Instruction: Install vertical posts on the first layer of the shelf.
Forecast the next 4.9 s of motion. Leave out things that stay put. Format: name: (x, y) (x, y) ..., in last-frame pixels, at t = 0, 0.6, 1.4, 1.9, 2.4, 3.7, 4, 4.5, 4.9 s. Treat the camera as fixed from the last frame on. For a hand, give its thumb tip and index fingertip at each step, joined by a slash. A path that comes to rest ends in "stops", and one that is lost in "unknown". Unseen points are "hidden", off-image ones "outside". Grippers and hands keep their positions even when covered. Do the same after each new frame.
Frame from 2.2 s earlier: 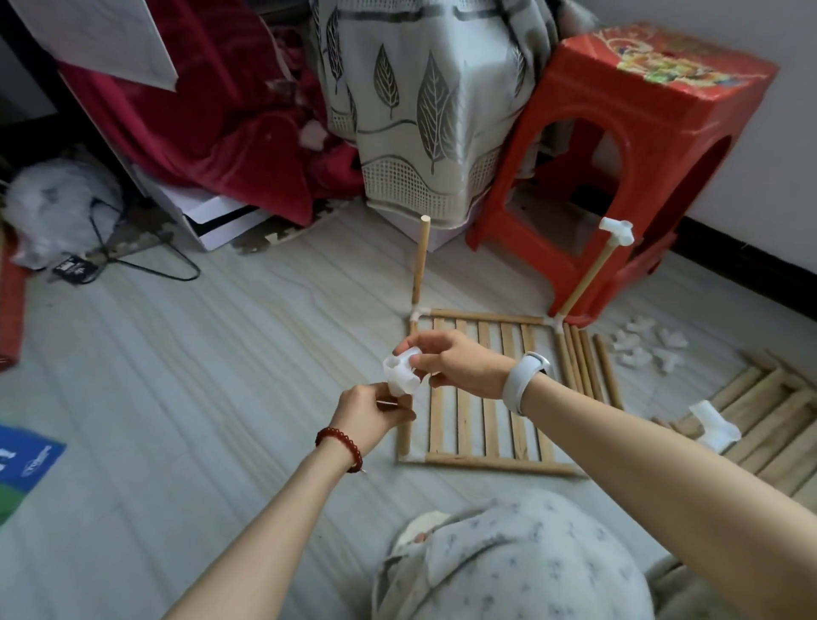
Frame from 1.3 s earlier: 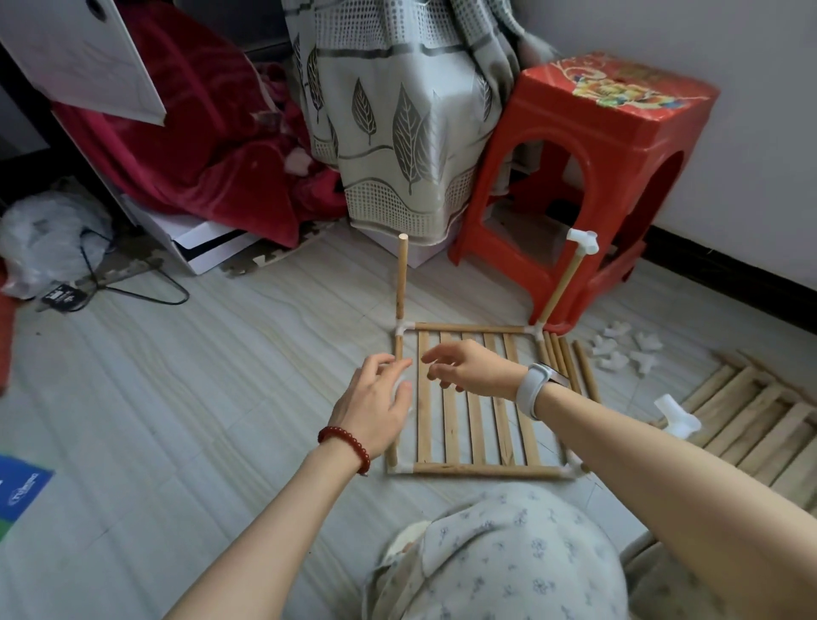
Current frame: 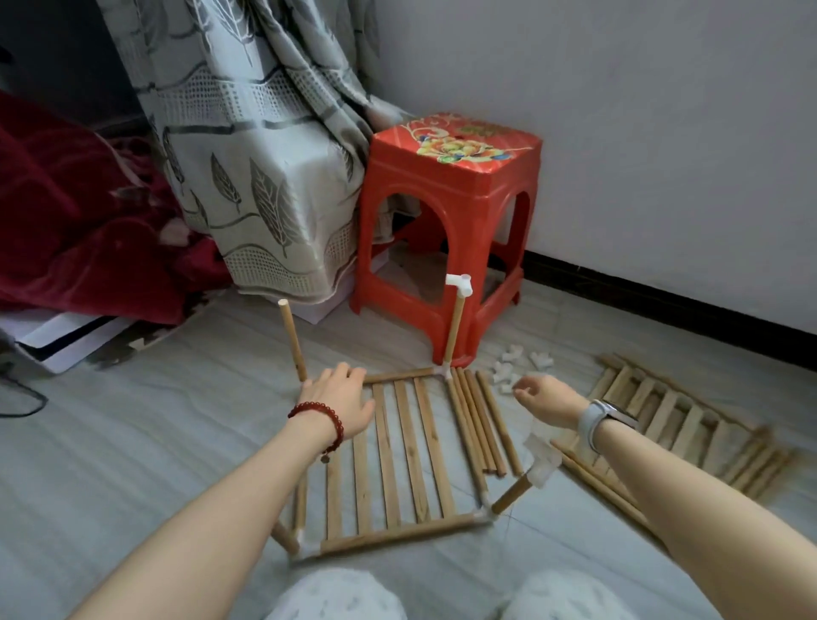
white plastic corner connector: (506, 381) (506, 381) (428, 363) (311, 315) (285, 291) (288, 285) (297, 287) (302, 282) hidden
left hand: (371, 395)/(360, 371) (411, 361)/(412, 352) (420, 368)/(422, 339) (314, 308)/(315, 301) (278, 277)/(282, 285) (271, 272)/(278, 282) (280, 276)/(290, 289) (311, 273)/(302, 293) (301, 282)/(298, 294)
right hand: (515, 390)/(512, 391) (506, 375)/(509, 359) (434, 341)/(437, 350) (345, 307)/(341, 317) (383, 309)/(371, 310) (446, 286)/(451, 277) (446, 287)/(452, 279) (445, 277)/(453, 279) (445, 277)/(457, 280)

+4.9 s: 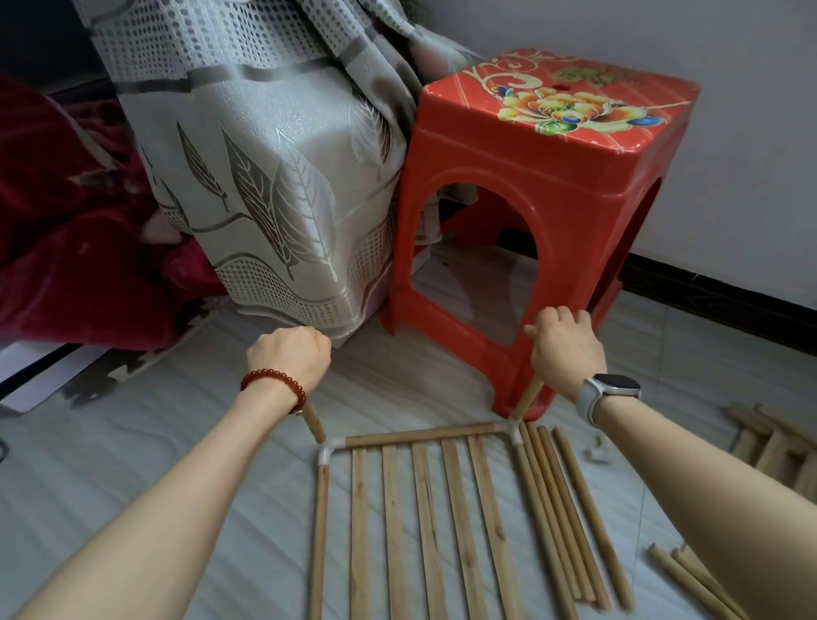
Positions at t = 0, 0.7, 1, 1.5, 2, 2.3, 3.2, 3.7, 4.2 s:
slatted wooden shelf panel: (772, 467) (772, 467) (772, 467) (772, 467) (772, 467) outside outside outside outside
left hand: (309, 329)/(306, 342) (308, 327)/(305, 342) (334, 337)/(314, 315) outside/(657, 545) outside outside outside outside outside
right hand: (532, 321)/(548, 322) (533, 338)/(546, 337) (521, 342)/(536, 304) (721, 533)/(688, 518) outside outside/(753, 616) outside outside outside

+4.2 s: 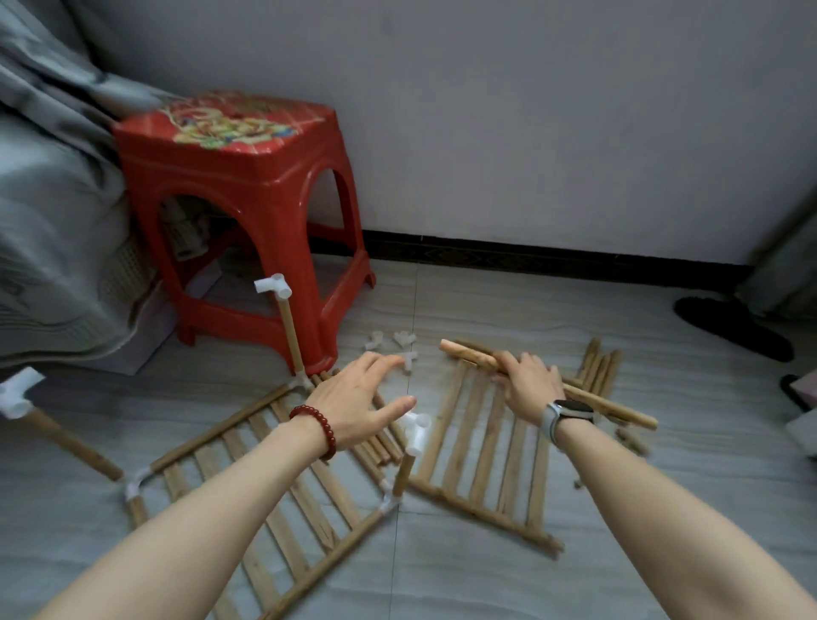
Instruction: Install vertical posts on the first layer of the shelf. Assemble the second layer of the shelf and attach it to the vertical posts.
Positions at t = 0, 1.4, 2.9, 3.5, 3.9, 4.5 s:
slatted wooden shelf base with posts: (262, 511) (262, 511) (262, 511) (262, 511) (232, 548) outside
slatted wooden shelf panel: (543, 381) (52, 383) (263, 372) (279, 371) (259, 374) (190, 408)
left hand: (417, 397)/(408, 353) outside (182, 544)/(197, 562) (48, 390)/(6, 369) outside outside
right hand: (492, 375)/(492, 360) (168, 299)/(195, 332) (286, 405)/(282, 370) (322, 389)/(342, 359) (307, 386)/(323, 356) (237, 398)/(223, 361)

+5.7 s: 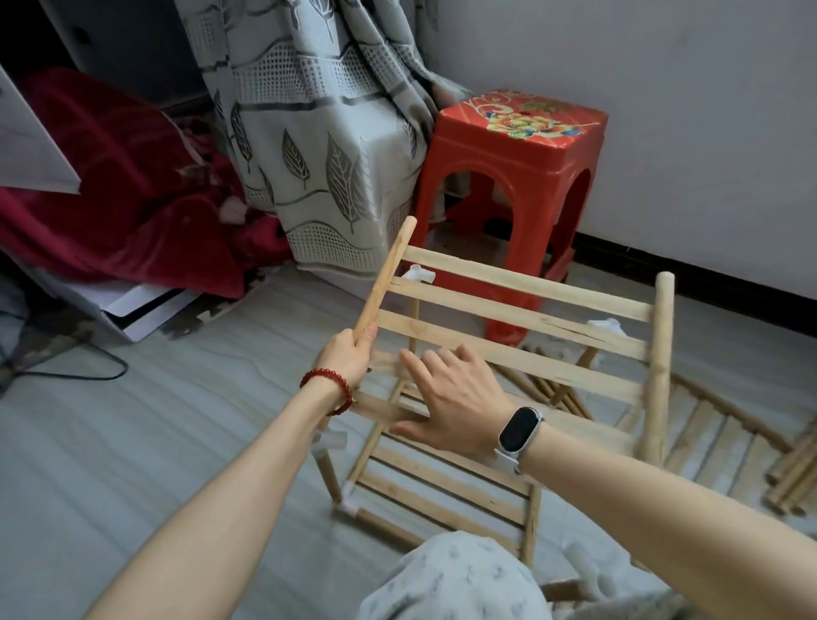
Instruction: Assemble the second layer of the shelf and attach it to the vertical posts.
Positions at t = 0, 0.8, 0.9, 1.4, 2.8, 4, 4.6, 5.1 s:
white plastic corner connector: (329, 441) (333, 436) (333, 433) (331, 449) (326, 470) stops
slatted wooden shelf panel: (511, 358) (484, 343) (490, 339) (484, 348) (486, 378) (470, 401) (476, 398) (470, 402)
left hand: (371, 318)/(365, 348) (340, 388)/(324, 403) (350, 403)/(340, 416) (349, 416)/(330, 380) (340, 392)/(345, 394) (365, 339)/(364, 346) (418, 370)/(402, 341) (529, 492)/(516, 463)
right hand: (389, 422)/(409, 355) (404, 401)/(390, 341) (405, 399)/(392, 339) (395, 412)/(386, 348) (398, 435)/(386, 373) (588, 394)/(586, 399) (591, 408)/(580, 390) (593, 410)/(580, 393)

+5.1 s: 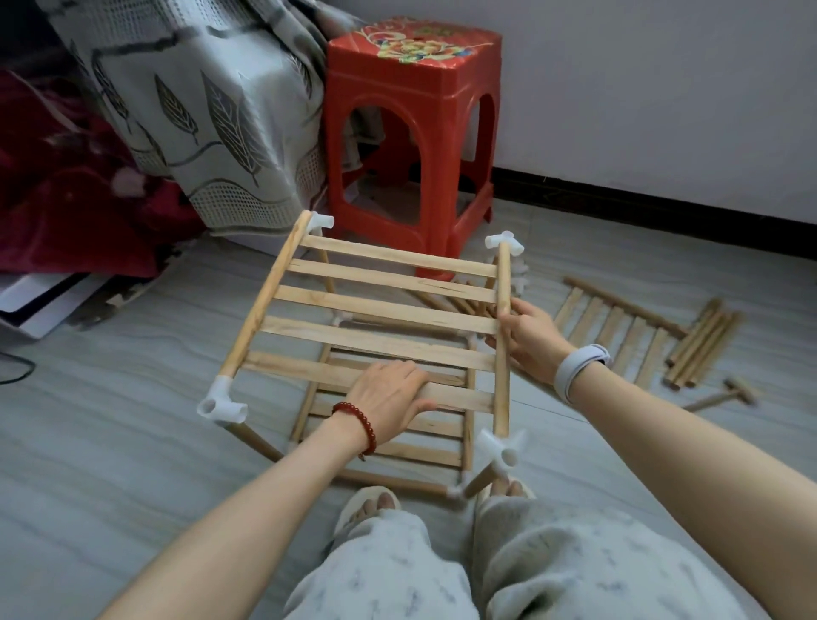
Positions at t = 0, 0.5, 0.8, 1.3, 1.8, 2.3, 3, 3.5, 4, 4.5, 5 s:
white plastic corner connector: (503, 450) (497, 433) (528, 376) (532, 373) (528, 382) (527, 382) (521, 385) (522, 386) (524, 381) (522, 382) (535, 374)
white plastic corner connector: (221, 404) (221, 404) (255, 431) (280, 437) (280, 437) (280, 437) (280, 437) (280, 437) (280, 437) (280, 437) (279, 420)
slatted wooden shelf base with posts: (389, 422) (389, 422) (388, 408) (397, 398) stops
slatted wooden shelf panel: (380, 326) (373, 308) (372, 307) (373, 305) (366, 306) (369, 309) (372, 306) (374, 310) (374, 310) (376, 309) (380, 305)
left hand: (438, 395)/(429, 374) (438, 374)/(431, 356) (454, 350)/(440, 339) (454, 351)/(442, 341) (446, 365)/(436, 353) (446, 375)/(438, 359) (464, 348)/(452, 338) (496, 391)/(452, 343) (530, 390)/(479, 340) (529, 387)/(478, 348) (480, 357)/(458, 317)
right hand: (496, 316)/(484, 302) (478, 446)/(496, 422) (517, 394)/(520, 352) (522, 378)/(524, 340) (531, 367)/(516, 347) (533, 360)/(514, 345) (533, 323)/(518, 349) (513, 323)/(499, 334) (522, 328)/(506, 319) (525, 327)/(511, 318) (502, 321)/(503, 300)

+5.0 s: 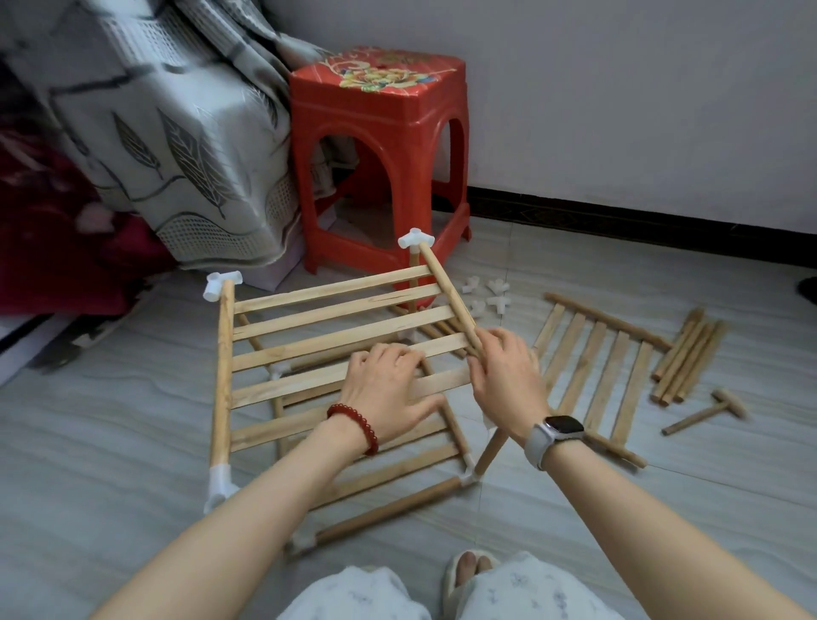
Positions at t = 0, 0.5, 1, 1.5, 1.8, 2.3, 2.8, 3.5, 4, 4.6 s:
white plastic corner connector: (510, 405) (531, 388) (562, 308) (557, 306) (448, 264) (363, 248) stops
white plastic corner connector: (220, 488) (245, 521) (464, 529) (452, 535) (447, 478) (440, 402) (440, 402) (440, 402) hidden hidden
slatted wooden shelf base with posts: (364, 441) (365, 449) (408, 455) (403, 448) (358, 449) (327, 443) stops
slatted wooden shelf panel: (342, 343) (351, 351) (403, 353) (401, 347) (322, 356) (265, 379) (271, 382) (269, 376) (271, 377) (287, 379)
left hand: (448, 394)/(426, 351) (276, 406)/(270, 386) (382, 454)/(388, 438) (260, 372)/(258, 400) (185, 433)/(190, 461) (125, 504)/(150, 532) (126, 517)/(153, 528) (135, 505)/(170, 512) (139, 410)/(141, 414) (168, 304)/(170, 290)
right hand: (471, 352)/(472, 329) (396, 398)/(361, 387) (488, 366)/(463, 353) (305, 439)/(293, 413) (268, 461)/(251, 450) (198, 520)/(203, 505) (210, 521)/(209, 510) (204, 525)/(220, 500) (207, 401)/(208, 406) (189, 300)/(196, 296)

